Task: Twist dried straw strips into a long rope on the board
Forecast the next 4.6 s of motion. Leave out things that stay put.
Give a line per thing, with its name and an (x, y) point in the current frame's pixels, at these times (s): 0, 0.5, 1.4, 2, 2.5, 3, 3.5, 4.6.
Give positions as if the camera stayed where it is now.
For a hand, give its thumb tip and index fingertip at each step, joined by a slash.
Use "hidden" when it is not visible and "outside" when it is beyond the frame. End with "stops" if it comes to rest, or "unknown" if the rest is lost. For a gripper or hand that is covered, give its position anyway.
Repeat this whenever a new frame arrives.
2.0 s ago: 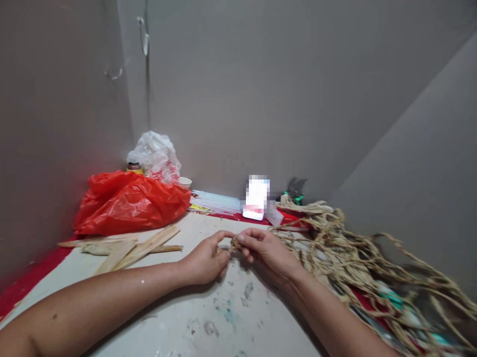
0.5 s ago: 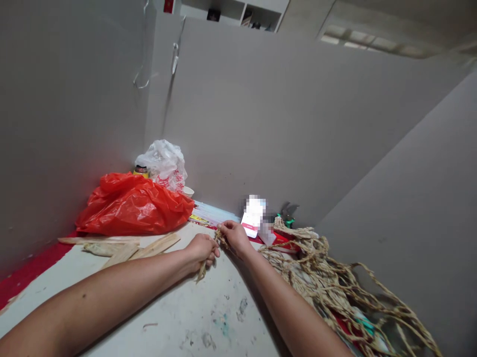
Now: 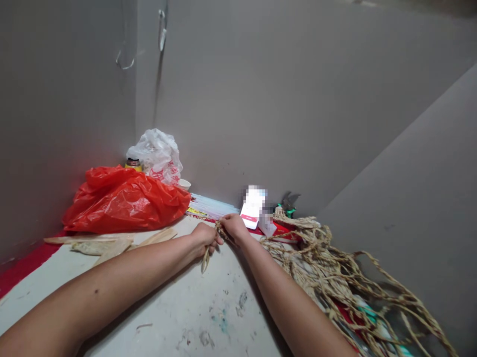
left hand: (216, 236)/(220, 238) (220, 239)/(222, 239) (221, 241)/(222, 241) (219, 245)/(223, 241) (220, 241)/(217, 242) (222, 241)/(220, 245) (223, 240)/(215, 239) (221, 244)/(221, 249)
right hand: (220, 221)/(221, 225) (226, 224)/(225, 226) (219, 233)/(221, 245) (220, 241)/(230, 246) (219, 243)/(224, 248) (228, 244)/(229, 252) (215, 251)/(215, 259) (221, 241)/(225, 248)

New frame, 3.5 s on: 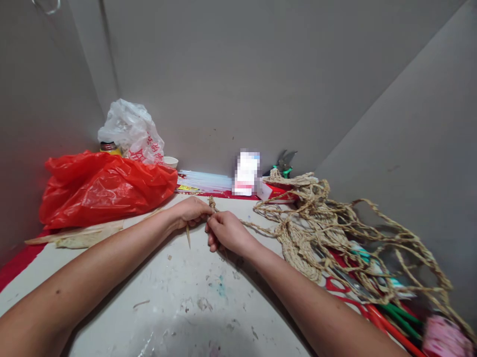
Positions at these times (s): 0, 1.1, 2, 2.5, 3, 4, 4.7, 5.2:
left hand: (214, 214)/(205, 214) (212, 218)/(212, 223) (214, 215)/(212, 220) (214, 217)/(210, 221) (213, 216)/(206, 217) (217, 220)/(208, 220) (191, 147)/(190, 152) (176, 141)/(172, 148)
right hand: (207, 226)/(206, 234) (212, 215)/(215, 221) (213, 216)/(214, 220) (216, 219)/(216, 227) (213, 222)/(211, 232) (211, 210)/(220, 217) (209, 214)/(220, 221) (208, 215)/(220, 221)

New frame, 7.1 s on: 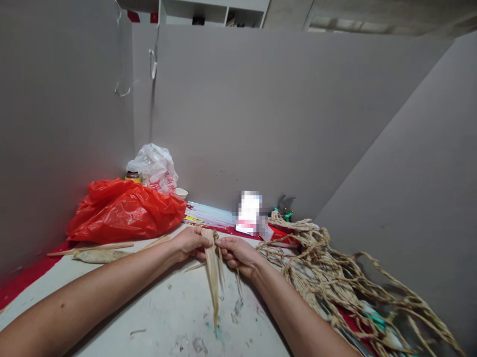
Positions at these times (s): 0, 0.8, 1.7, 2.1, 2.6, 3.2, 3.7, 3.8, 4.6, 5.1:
short braided straw rope with loose ends: (217, 244) (215, 243) (223, 253) (216, 246) stops
long flat dried straw strip: (213, 275) (212, 283) (217, 241) (106, 236) hidden hidden hidden hidden (140, 295) (140, 295)
left hand: (215, 245)/(215, 242) (214, 247)/(210, 244) (218, 212)/(212, 201) (178, 205)/(187, 197) (222, 239)/(217, 244) (214, 238)/(215, 240) (214, 237)/(213, 238) (215, 237)/(213, 238) (212, 241)/(210, 239) (211, 243)/(211, 245)
right hand: (214, 242)/(222, 246) (213, 245)/(221, 249) (212, 248)/(222, 252) (214, 247)/(222, 251) (215, 245)/(222, 249) (215, 241)/(220, 247) (215, 240)/(219, 248) (215, 240)/(218, 248) (216, 245)/(216, 250) (212, 246)/(216, 254)

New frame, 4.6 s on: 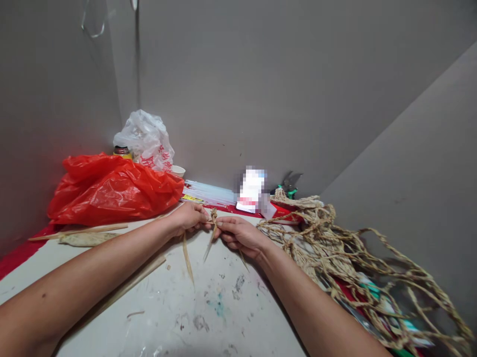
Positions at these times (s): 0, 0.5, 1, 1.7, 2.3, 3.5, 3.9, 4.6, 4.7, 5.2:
left hand: (211, 221)/(208, 219) (210, 223)/(210, 225) (216, 227)/(210, 224) (209, 227)/(212, 226) (201, 226)/(204, 227) (212, 213)/(212, 219) (218, 226)/(216, 233) (214, 226)/(212, 230) (214, 226)/(212, 228) (222, 224)/(215, 227)
right hand: (216, 225)/(215, 229) (211, 226)/(215, 233) (211, 225)/(216, 233) (212, 226)/(216, 234) (214, 231)/(219, 238) (216, 224)/(220, 227) (215, 225)/(220, 232) (216, 228)/(222, 232) (217, 227)/(222, 231) (219, 224)/(219, 227)

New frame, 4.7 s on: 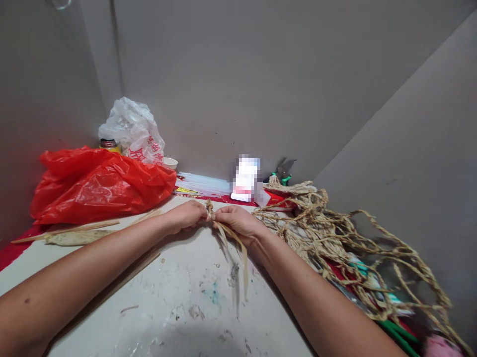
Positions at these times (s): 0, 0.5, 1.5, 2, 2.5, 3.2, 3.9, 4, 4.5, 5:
long flat dried straw strip: (121, 284) (121, 284) (121, 284) (121, 284) (121, 284) (121, 284) (121, 284) (121, 284) (121, 284) (72, 317)
left hand: (208, 218)/(205, 220) (215, 215)/(208, 219) (209, 219)/(208, 224) (212, 221)/(202, 221) (213, 220)/(208, 220) (206, 221)/(208, 222) (215, 229)/(217, 226) (218, 227)/(217, 231) (198, 216)/(197, 221) (141, 267)/(137, 269)
right hand: (210, 219)/(216, 222) (213, 215)/(213, 218) (218, 221)/(216, 228) (210, 235)/(213, 244) (206, 211)/(213, 225) (208, 216)/(220, 224) (206, 222)/(213, 226) (207, 223)/(215, 226) (209, 224)/(210, 227) (208, 225)/(208, 229)

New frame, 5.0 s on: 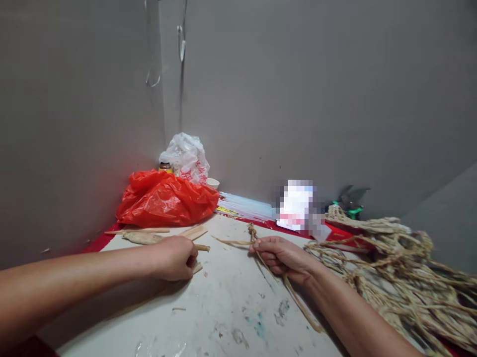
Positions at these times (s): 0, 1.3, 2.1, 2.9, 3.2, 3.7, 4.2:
long flat dried straw strip: (153, 291) (255, 284) (258, 280) (182, 265) (184, 296) stops
left hand: (190, 271)/(188, 271) (256, 240)/(249, 236) (251, 241)/(246, 241) (202, 219)/(200, 224) (249, 235)/(246, 242) (255, 239)/(247, 241) (261, 240)/(245, 238)
right hand: (253, 246)/(253, 251) (253, 239)/(264, 245) (251, 242)/(263, 248) (255, 242)/(266, 247) (258, 239)/(269, 244) (260, 248)/(271, 250) (258, 251)/(266, 254)

